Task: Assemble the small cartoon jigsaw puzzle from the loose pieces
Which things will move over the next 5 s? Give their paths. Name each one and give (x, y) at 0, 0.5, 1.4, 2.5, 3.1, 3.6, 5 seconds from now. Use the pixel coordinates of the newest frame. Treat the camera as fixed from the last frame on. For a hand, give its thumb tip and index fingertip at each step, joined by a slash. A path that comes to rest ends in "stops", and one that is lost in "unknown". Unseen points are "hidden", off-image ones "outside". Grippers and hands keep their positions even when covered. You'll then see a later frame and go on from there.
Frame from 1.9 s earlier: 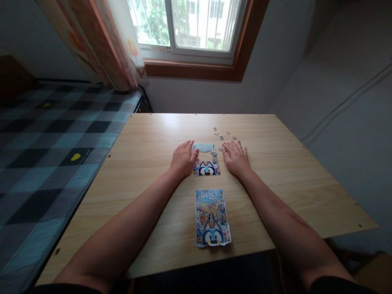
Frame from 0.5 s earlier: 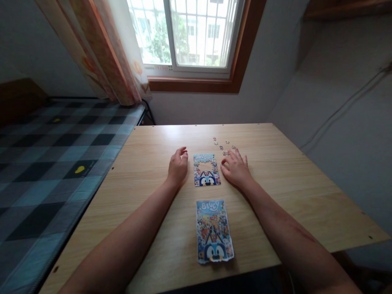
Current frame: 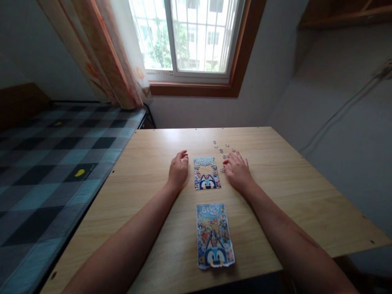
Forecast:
right hand: (225, 166)/(223, 166) (235, 161)/(228, 155) (222, 168)/(222, 165) (238, 155)/(234, 151) (243, 157)/(240, 150) (242, 159)/(243, 149) (229, 163)/(226, 157)

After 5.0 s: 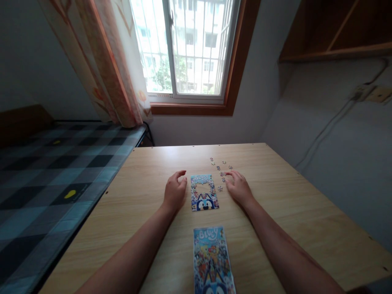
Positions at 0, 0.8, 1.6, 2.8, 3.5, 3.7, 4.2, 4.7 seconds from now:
small colorful jigsaw piece: (225, 174) (230, 178) (232, 181) (223, 182) (215, 186) (214, 186) (215, 187) (211, 189)
left hand: (185, 177)/(186, 172) (186, 177)/(188, 172) (187, 178)/(189, 173) (187, 178)/(191, 174) (205, 191)/(208, 187) (192, 180)/(196, 179) (190, 179)/(193, 177) (211, 196)/(211, 190)
right hand: (227, 180)/(225, 174) (229, 180)/(229, 179) (234, 183)/(233, 183) (222, 182)/(220, 176) (215, 189)/(213, 183) (214, 189)/(213, 184) (213, 187)/(214, 185) (213, 190)/(212, 188)

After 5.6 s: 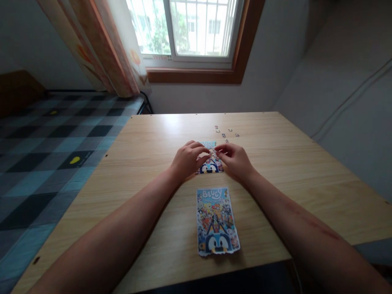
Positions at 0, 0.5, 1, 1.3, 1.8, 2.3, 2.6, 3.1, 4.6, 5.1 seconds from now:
small colorful jigsaw piece: (213, 153) (210, 154) (209, 158) (205, 159) (198, 156) stops
left hand: (211, 156)/(209, 154) (210, 156)/(209, 154) (191, 143)/(191, 137) (196, 150)/(191, 140) (197, 152)/(192, 143) (196, 151)/(191, 143) (196, 149)/(191, 142) (192, 143)/(190, 141) (195, 147)/(187, 138) (193, 147)/(187, 139)
right hand: (216, 153)/(214, 151) (213, 157)/(211, 153) (212, 158)/(209, 160) (209, 159)/(205, 161) (203, 158)/(198, 159) (211, 151)/(204, 148) (226, 139)/(220, 135) (246, 135)/(243, 129) (243, 136)/(239, 131) (231, 138)/(227, 134)

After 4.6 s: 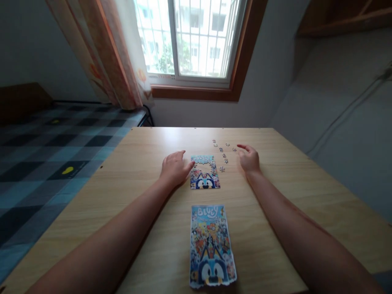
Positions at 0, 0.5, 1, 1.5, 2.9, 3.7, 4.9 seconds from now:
small dark jigsaw piece: (221, 149) (221, 149) (221, 149) (219, 148) (208, 165) (206, 166) (209, 164)
left hand: (193, 162)/(186, 152) (191, 161)/(186, 153) (190, 161)/(186, 153) (190, 158)/(187, 153) (206, 169)/(207, 166) (203, 168)/(205, 163) (197, 166)/(197, 159)
right hand: (241, 152)/(237, 146) (229, 153)/(225, 149) (224, 149)/(223, 148) (221, 149)/(221, 150) (208, 163)/(209, 159) (209, 168)/(207, 169) (216, 166)/(208, 166)

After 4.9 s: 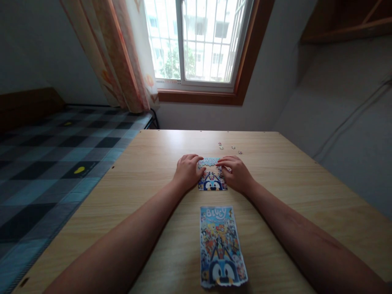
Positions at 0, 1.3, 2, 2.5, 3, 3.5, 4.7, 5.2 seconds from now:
small dark jigsaw piece: (216, 166) (213, 173) (209, 172) stops
left hand: (204, 167)/(204, 160) (210, 170)/(205, 158) (194, 156)/(194, 155) (195, 158)/(194, 157) (195, 159)/(194, 157) stops
right hand: (222, 167)/(215, 167) (220, 171)/(212, 173) (248, 156)/(244, 147) (245, 160)/(247, 146) (243, 159)/(243, 151) (242, 160)/(241, 151) (231, 172)/(222, 171) (232, 174)/(227, 175)

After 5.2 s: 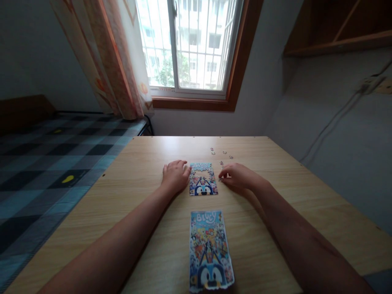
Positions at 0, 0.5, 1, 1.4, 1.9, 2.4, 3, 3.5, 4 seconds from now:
small colorful jigsaw piece: (220, 178) (224, 185) (208, 171) (205, 173) (207, 170) (207, 173) (210, 175) (208, 178) (209, 175)
left hand: (189, 167)/(188, 164) (189, 167)/(188, 163) (203, 174)/(203, 170) (205, 176)/(205, 172) (205, 175)/(205, 172) (206, 176)/(206, 172) (198, 176)/(201, 176) stops
right hand: (223, 179)/(219, 181) (226, 187)/(227, 188) (208, 173)/(207, 170) (206, 175)/(207, 172) (209, 176)/(206, 172) (210, 177)/(206, 178) (212, 178)/(208, 180) (210, 179)/(206, 182) (212, 174)/(206, 173)

